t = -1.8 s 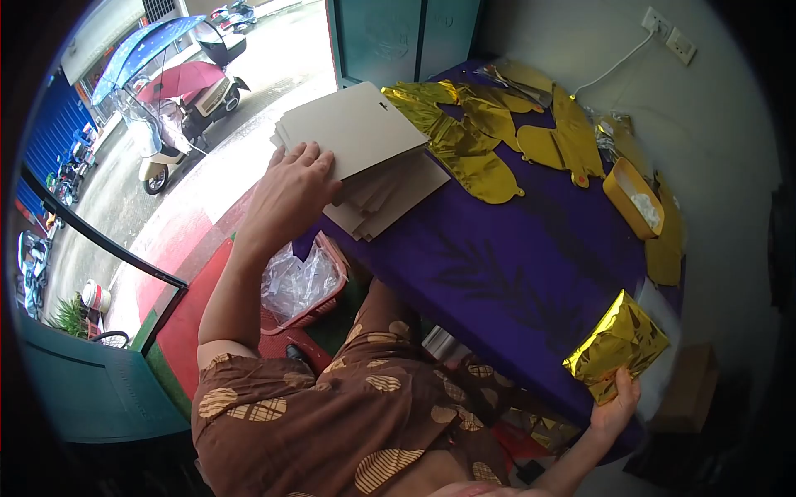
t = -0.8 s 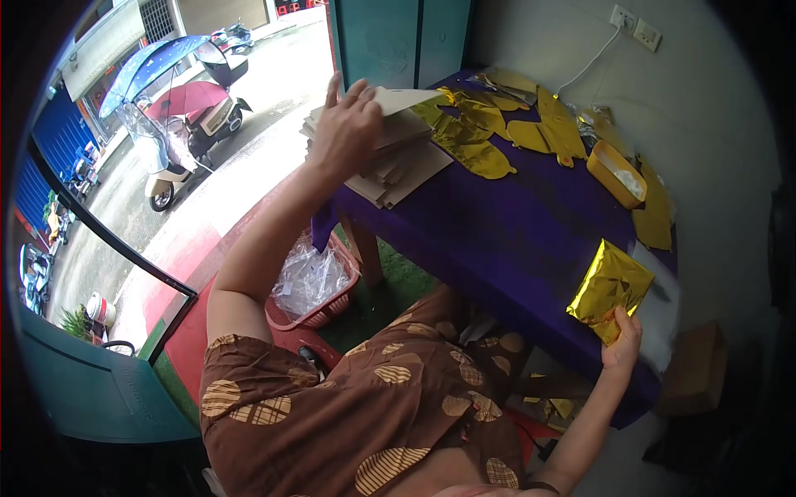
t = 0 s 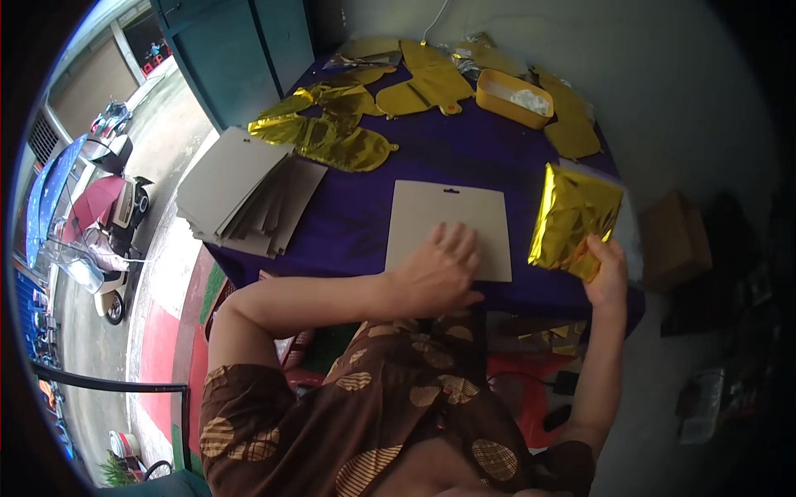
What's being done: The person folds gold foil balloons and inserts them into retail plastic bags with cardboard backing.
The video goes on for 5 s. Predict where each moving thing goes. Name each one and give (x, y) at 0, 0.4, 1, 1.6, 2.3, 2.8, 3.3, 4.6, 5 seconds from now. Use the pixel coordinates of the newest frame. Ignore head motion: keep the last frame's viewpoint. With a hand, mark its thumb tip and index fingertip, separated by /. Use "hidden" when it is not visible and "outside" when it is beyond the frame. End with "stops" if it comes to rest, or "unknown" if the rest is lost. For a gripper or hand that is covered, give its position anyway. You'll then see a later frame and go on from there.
folded gold foil balloon: (576, 220) (554, 240) (550, 246) (551, 246) (543, 216) (458, 218) (465, 223) stops
left hand: (474, 297)/(473, 253) (450, 273)/(469, 233) (518, 86)/(514, 86) (522, 69)/(519, 70) (447, 232)/(460, 212) (412, 204)/(413, 156) (458, 264)/(461, 178) (466, 262)/(479, 204) (467, 262)/(479, 206)
right hand: (592, 237)/(583, 222) (571, 250)/(563, 239) (568, 253)/(560, 244) (570, 253)/(562, 243) (571, 214)/(556, 197) (470, 203)/(457, 204) (464, 195)/(455, 196) (507, 208)/(505, 194) (503, 208)/(503, 193)

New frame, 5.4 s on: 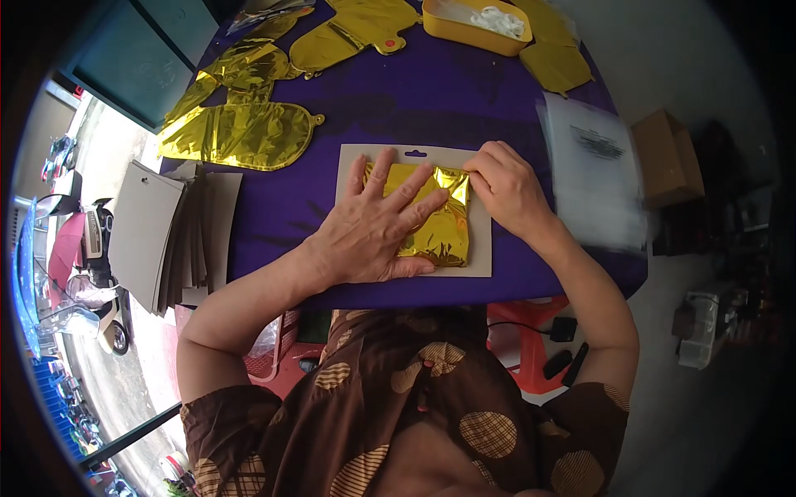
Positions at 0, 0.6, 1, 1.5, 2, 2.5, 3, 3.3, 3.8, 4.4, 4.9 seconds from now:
folded gold foil balloon: (428, 216) (428, 217) (432, 216) (430, 216) (433, 215) (431, 215) (431, 214) (431, 216) (431, 217) (434, 239) (455, 296)
cardboard backing card: (413, 210) (413, 210) (413, 210) (414, 206) (412, 211) (412, 211) (412, 211) (412, 211) (412, 211) (412, 211) (439, 266)
left hand: (434, 273)/(442, 191) (433, 270)/(432, 175) (431, 271)/(430, 170) (432, 282)/(451, 178) (435, 279)/(452, 178) (436, 280)/(463, 191) (438, 284)/(462, 197) (440, 282)/(463, 199) (438, 280)/(462, 199) (441, 300)/(467, 220) (469, 363)/(495, 288)
right hand: (473, 174)/(475, 170) (444, 242)/(453, 173) (443, 245)/(451, 177) (499, 198)/(488, 171) (503, 213)/(483, 198) (499, 211)/(475, 196) (506, 213)/(477, 208) (499, 197)/(483, 174) (455, 231)/(469, 151) (471, 336)/(447, 347) (491, 322)/(460, 296)

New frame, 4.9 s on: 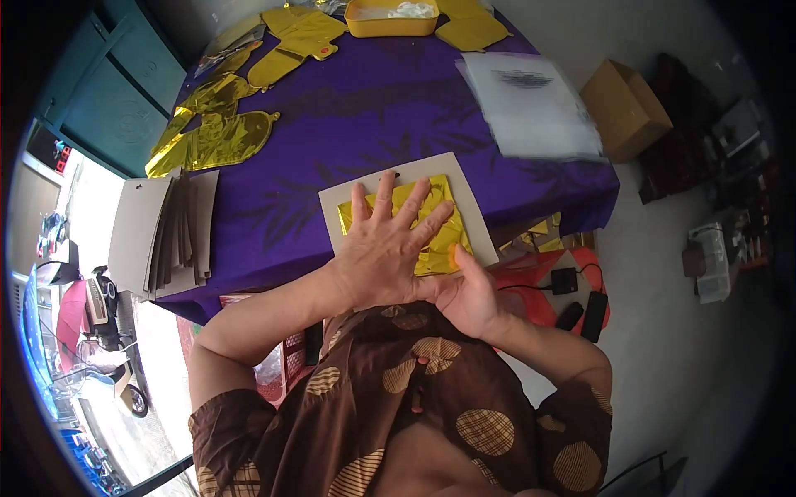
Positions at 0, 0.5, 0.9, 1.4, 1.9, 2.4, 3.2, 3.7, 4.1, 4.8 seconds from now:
folded gold foil balloon: (413, 224) (416, 226) (429, 230) (549, 197) (624, 164) (641, 162) (518, 190) (504, 195) (504, 191) (462, 228)
cardboard backing card: (407, 224) (408, 226) (414, 233) (539, 195) (619, 164) (632, 156) (517, 191) (504, 197) (506, 194) (467, 232)
clear plastic retail bag: (530, 104) (530, 104) (530, 104) (530, 104) (528, 107) (544, 96) (356, 160) (355, 158) (351, 152) (345, 161)
left hand: (446, 290)/(447, 203) (452, 275)/(443, 202) (472, 271)/(444, 203) (484, 101)/(474, 81) (525, 106)/(528, 91) (538, 74)/(546, 54) (369, 200)/(353, 185) (378, 188)/(360, 182) (380, 184)/(368, 186) (382, 190)/(372, 192)
right hand: (459, 244)/(423, 230) (461, 251)/(425, 233) (458, 254)/(424, 242) (578, 223)/(559, 201) (641, 189)/(631, 168) (650, 192)/(638, 162) (551, 202)/(534, 175) (537, 202)/(521, 175) (536, 201)/(522, 175) (492, 228)/(478, 206)

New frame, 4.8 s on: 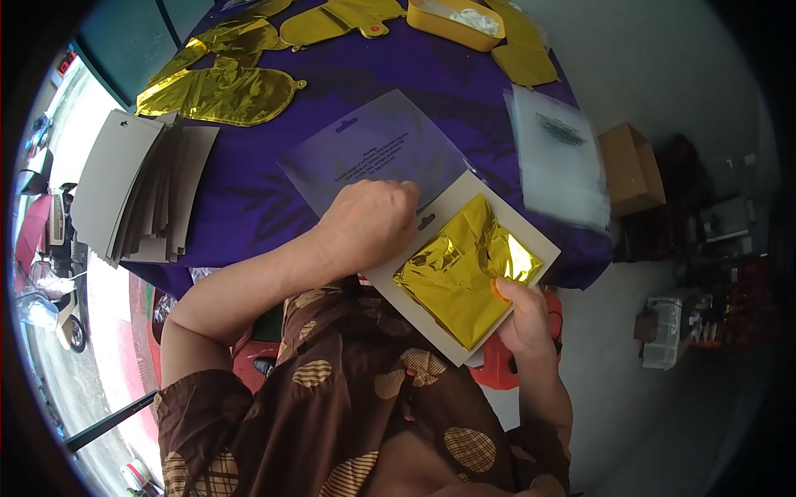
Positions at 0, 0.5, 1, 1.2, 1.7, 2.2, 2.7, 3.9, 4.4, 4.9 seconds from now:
folded gold foil balloon: (469, 270) (454, 274) (455, 275) (455, 275) (450, 278) (448, 280) (445, 283) (439, 283) (437, 284) (435, 289)
cardboard backing card: (463, 266) (449, 269) (450, 270) (450, 271) (446, 272) (446, 274) (443, 273) (440, 273) stops
clear plastic retail bag: (374, 168) (383, 180) (391, 179) (393, 178) (396, 179) (401, 181) (405, 181) (418, 182) stops
left hand: (405, 212)/(393, 211) (409, 235)/(399, 228) (425, 231)/(417, 217) (429, 226)/(420, 216) (432, 232)/(424, 212) (450, 223)/(438, 207) (456, 222)/(439, 205) (436, 236)/(455, 224) (433, 227)/(448, 204) (406, 239)/(445, 198)
right hand: (499, 280)/(489, 252) (483, 287)/(473, 259) (483, 288)/(473, 260) (482, 288)/(473, 263) (478, 293)/(469, 264) (474, 295)/(467, 267) (470, 298)/(464, 266) (466, 300)/(460, 269) (465, 303)/(458, 270) (468, 303)/(456, 275)

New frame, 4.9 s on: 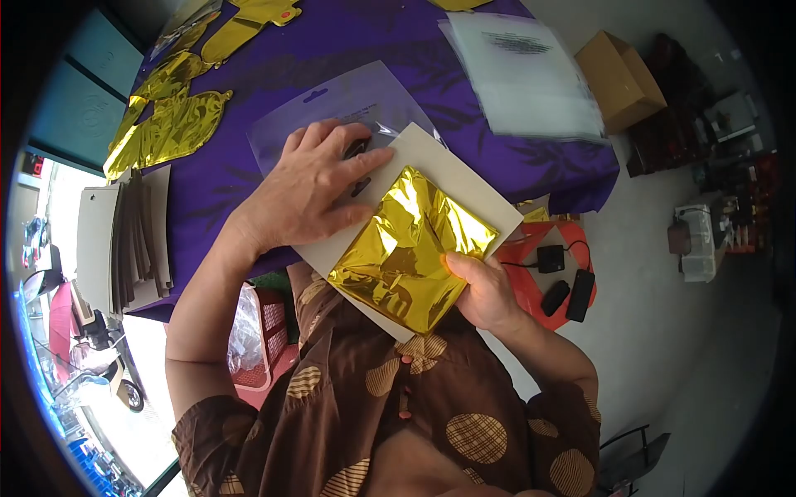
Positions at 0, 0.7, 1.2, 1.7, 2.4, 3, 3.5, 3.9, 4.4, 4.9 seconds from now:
folded gold foil balloon: (413, 250) (411, 244) (414, 246) (412, 239) (403, 247) (413, 250) (412, 248) (416, 247) (405, 247) (369, 178)
cardboard backing card: (407, 231) (409, 230) (411, 230) (407, 227) (396, 235) (407, 235) (404, 236) (406, 236) (399, 234) (368, 170)
clear plastic retail bag: (345, 144) (340, 140) (344, 132) (333, 146) (307, 159) (299, 162) (285, 174) (282, 177) (281, 178) (288, 106)
left hand: (358, 205)/(385, 149) (365, 170)/(360, 164) (366, 191)/(363, 184) (316, 216)/(311, 211) (306, 229)/(297, 221) (312, 225)/(300, 218) (306, 246)/(296, 233) (301, 256)/(291, 244) (302, 256)/(295, 247) (280, 166)/(273, 154)
right hand: (453, 257)/(434, 229) (454, 251)/(433, 229) (457, 247)/(437, 224) (445, 244)/(440, 223) (445, 248)/(422, 240) (458, 243)/(433, 242) (453, 241)/(431, 245) (457, 240)/(434, 242) (445, 250)/(427, 249) (403, 177)/(383, 204)

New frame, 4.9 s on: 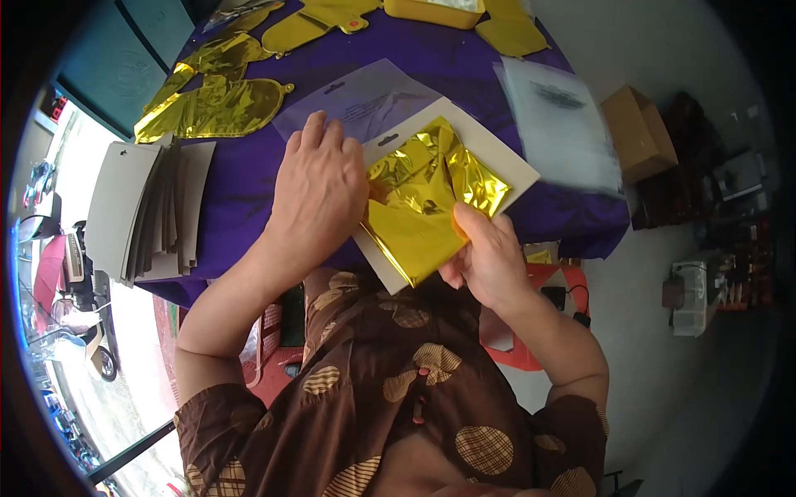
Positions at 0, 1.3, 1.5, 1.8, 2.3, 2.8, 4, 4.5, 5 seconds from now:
folded gold foil balloon: (430, 200) (405, 191) (407, 189) (409, 191) (404, 192) (399, 195) (405, 178) (409, 182) (420, 176)
cardboard backing card: (430, 193) (414, 173) stops
clear plastic retail bag: (359, 116) (354, 99) stops
left hand: (346, 170)/(341, 158) (353, 164)/(342, 151) (357, 165)/(347, 149) (375, 145)/(377, 127) (357, 155)/(351, 146) (339, 161)/(332, 155) (341, 174)/(333, 172) (402, 202)/(400, 123) (407, 220)/(400, 134)
right hand: (461, 204)/(438, 225) (407, 232)/(399, 156) (406, 232)/(400, 157) (405, 232)/(397, 154) (409, 239)/(399, 156) (411, 259)/(397, 160) (412, 235)/(404, 145) (412, 234)/(405, 142) (451, 137)/(441, 112)

